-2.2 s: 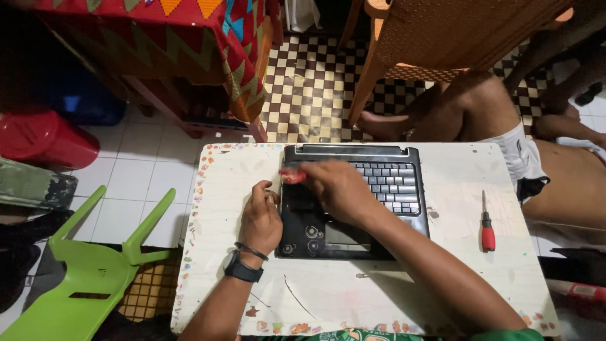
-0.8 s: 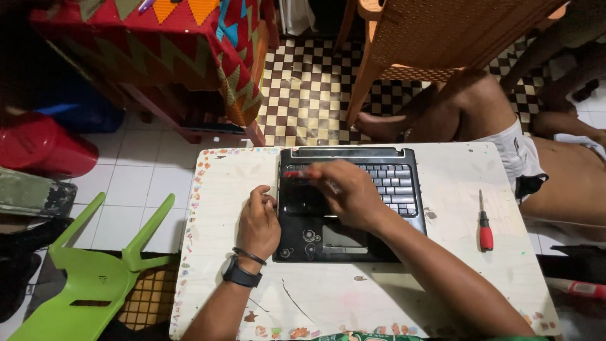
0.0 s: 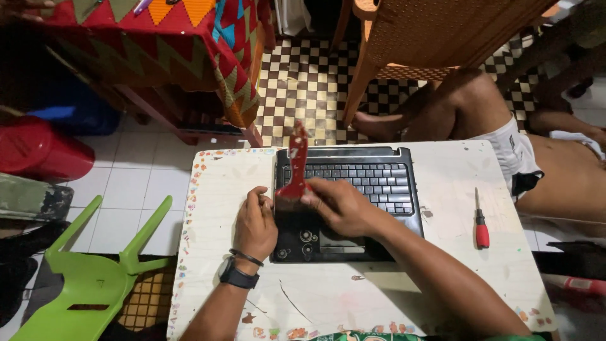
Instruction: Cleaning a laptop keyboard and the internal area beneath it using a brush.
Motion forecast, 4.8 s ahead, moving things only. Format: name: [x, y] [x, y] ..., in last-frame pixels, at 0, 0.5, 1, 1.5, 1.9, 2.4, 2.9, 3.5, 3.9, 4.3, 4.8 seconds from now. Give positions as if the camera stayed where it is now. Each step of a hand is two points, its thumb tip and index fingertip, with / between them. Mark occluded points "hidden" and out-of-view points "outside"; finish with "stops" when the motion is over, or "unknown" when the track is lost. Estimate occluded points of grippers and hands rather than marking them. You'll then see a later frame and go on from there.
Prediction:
red-handled paintbrush: [295, 180] [359, 156] [394, 156] [370, 175] [400, 173] [411, 161] [382, 136] [301, 117] [306, 112] [290, 124] [415, 109]
right hand: [306, 202]/[300, 203] [368, 168]/[369, 166] [391, 171]/[397, 171] [371, 192]/[374, 194] [408, 193]/[409, 191] [418, 182]/[419, 183] [375, 152]/[374, 150] [290, 132]/[293, 133] [289, 124]/[293, 132] [289, 134]/[286, 141] [400, 119]/[397, 94]

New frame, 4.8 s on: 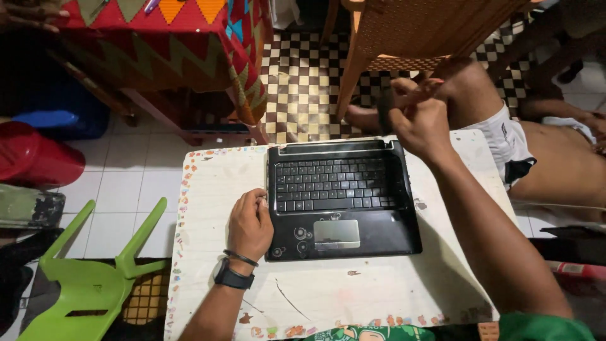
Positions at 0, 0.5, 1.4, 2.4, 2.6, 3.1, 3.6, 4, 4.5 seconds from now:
red-handled paintbrush: [405, 101] [421, 107] [413, 110] [410, 107] [416, 104] [406, 112] [423, 108] [414, 118] [463, 143]
right hand: [390, 112]/[386, 86] [392, 128]/[392, 121] [398, 123]/[394, 131] [398, 118]/[397, 116] [406, 109]/[403, 102] [395, 125]/[398, 123] [408, 119]/[405, 118] [400, 128]/[387, 106] [451, 140]/[440, 123]

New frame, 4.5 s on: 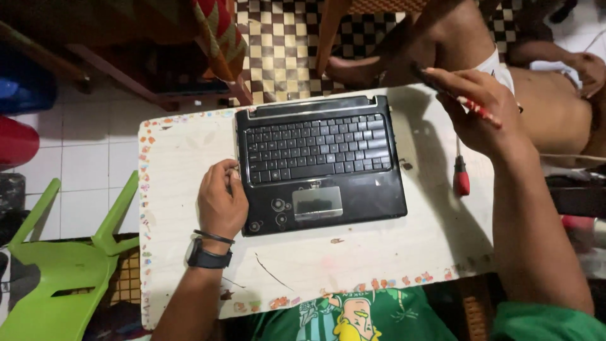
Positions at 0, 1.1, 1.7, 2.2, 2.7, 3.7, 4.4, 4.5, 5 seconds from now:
red-handled paintbrush: [456, 97] [434, 129] [436, 122] stops
red and black screwdriver: [460, 169] [460, 169] [485, 161] [455, 105] [361, 80] [323, 71] [331, 68] [331, 68] [346, 70]
left hand: [232, 174]/[236, 165] [231, 176]/[236, 165] [237, 173]/[236, 165] [305, 153]/[288, 126] [313, 134]/[298, 124] [300, 126]/[296, 126] [302, 123]/[299, 122] stops
right hand: [441, 93]/[429, 73] [456, 152]/[436, 118] [478, 175]/[492, 177] [440, 96]/[444, 97] [341, 68]/[344, 72] [312, 63]/[317, 73] [321, 65]/[327, 68] [321, 66]/[328, 67] [327, 71]/[336, 77]

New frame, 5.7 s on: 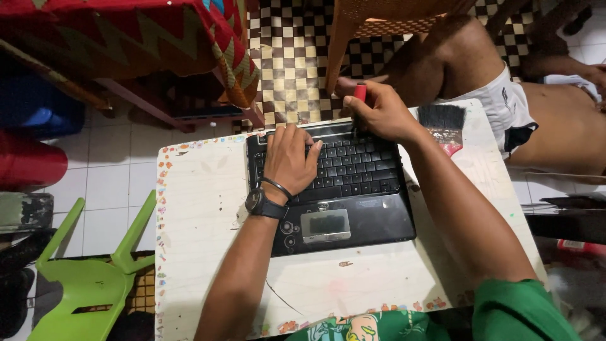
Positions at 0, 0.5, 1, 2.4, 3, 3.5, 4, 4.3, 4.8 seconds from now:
red-handled paintbrush: [442, 137] [442, 137] [442, 137] [442, 137] [442, 137] [443, 147] [447, 147] [448, 141] [418, 166]
red and black screwdriver: [358, 107] [346, 103] [348, 110] [481, 190] stops
black laptop keyboard: [328, 171] [328, 171] [325, 171] [328, 169] [328, 170] [327, 170] [328, 170] [326, 168] [322, 161]
left hand: [320, 143]/[308, 147] [322, 143]/[306, 148] [293, 146]/[282, 148] [282, 157]/[275, 150] [288, 157]/[275, 149] [284, 155]/[263, 164] [276, 151]/[265, 164] [263, 145]/[264, 160] [248, 141]/[256, 161]
right hand: [339, 96]/[346, 103] [333, 100]/[344, 93] [336, 106]/[349, 107] [459, 181]/[472, 176] [457, 159]/[471, 146] [445, 162]/[471, 161] [441, 160]/[453, 165] [446, 158]/[457, 160] [417, 190]/[426, 180]

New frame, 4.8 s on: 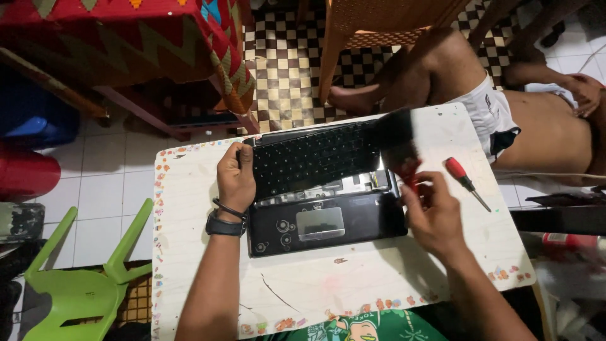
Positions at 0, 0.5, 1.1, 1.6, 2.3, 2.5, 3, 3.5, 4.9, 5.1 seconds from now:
red-handled paintbrush: [404, 163] [486, 141] [465, 156] [466, 148] [347, 164] [311, 196] [306, 197] [345, 192] [374, 177] [369, 167]
red and black screwdriver: [466, 182] [466, 182] [456, 177] [456, 180] [455, 193] stops
black laptop keyboard: [314, 161] [315, 163] [316, 163] [314, 163] [310, 158] [322, 153] [329, 156] [318, 155] [317, 154] [317, 149]
left hand: [243, 143]/[251, 162] [249, 147]/[253, 161] [249, 148]/[251, 163] [247, 146]/[247, 165] [238, 142]/[251, 164] [238, 148]/[258, 162] [251, 153]/[268, 162] [238, 151]/[257, 158] stops
right hand: [405, 188]/[413, 178] [460, 168]/[483, 183] [446, 185]/[472, 202] [463, 175]/[484, 160] [364, 196]/[362, 183] [339, 227]/[330, 202] [337, 230]/[328, 190] [367, 223]/[359, 217] [397, 210]/[392, 195] [389, 198]/[389, 175]

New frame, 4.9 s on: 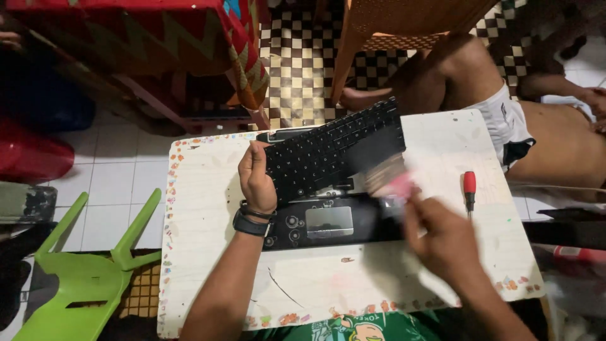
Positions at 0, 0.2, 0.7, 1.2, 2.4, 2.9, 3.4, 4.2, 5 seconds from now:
red-handled paintbrush: [388, 178] [385, 168] [332, 164] [356, 162] [379, 194] [370, 181] [376, 163] [389, 162] [395, 170]
black laptop keyboard: [333, 152] [333, 147] [344, 154] [345, 160] [328, 153] [337, 156] [341, 163] [339, 156] [347, 133]
left hand: [253, 145]/[271, 156] [250, 144]/[270, 154] [261, 146]/[282, 155] [261, 145]/[282, 159] [249, 143]/[268, 153] [263, 147]/[277, 161] [272, 147]/[289, 159] [279, 162]/[292, 167] [300, 193]/[301, 182]
right hand: [409, 213]/[406, 198] [404, 200]/[405, 178] [362, 203]/[349, 166] [387, 194]/[374, 168] [404, 225]/[398, 192] [393, 217]/[391, 217] [390, 194]/[391, 179] [411, 193]/[408, 173] [418, 206]/[419, 179]

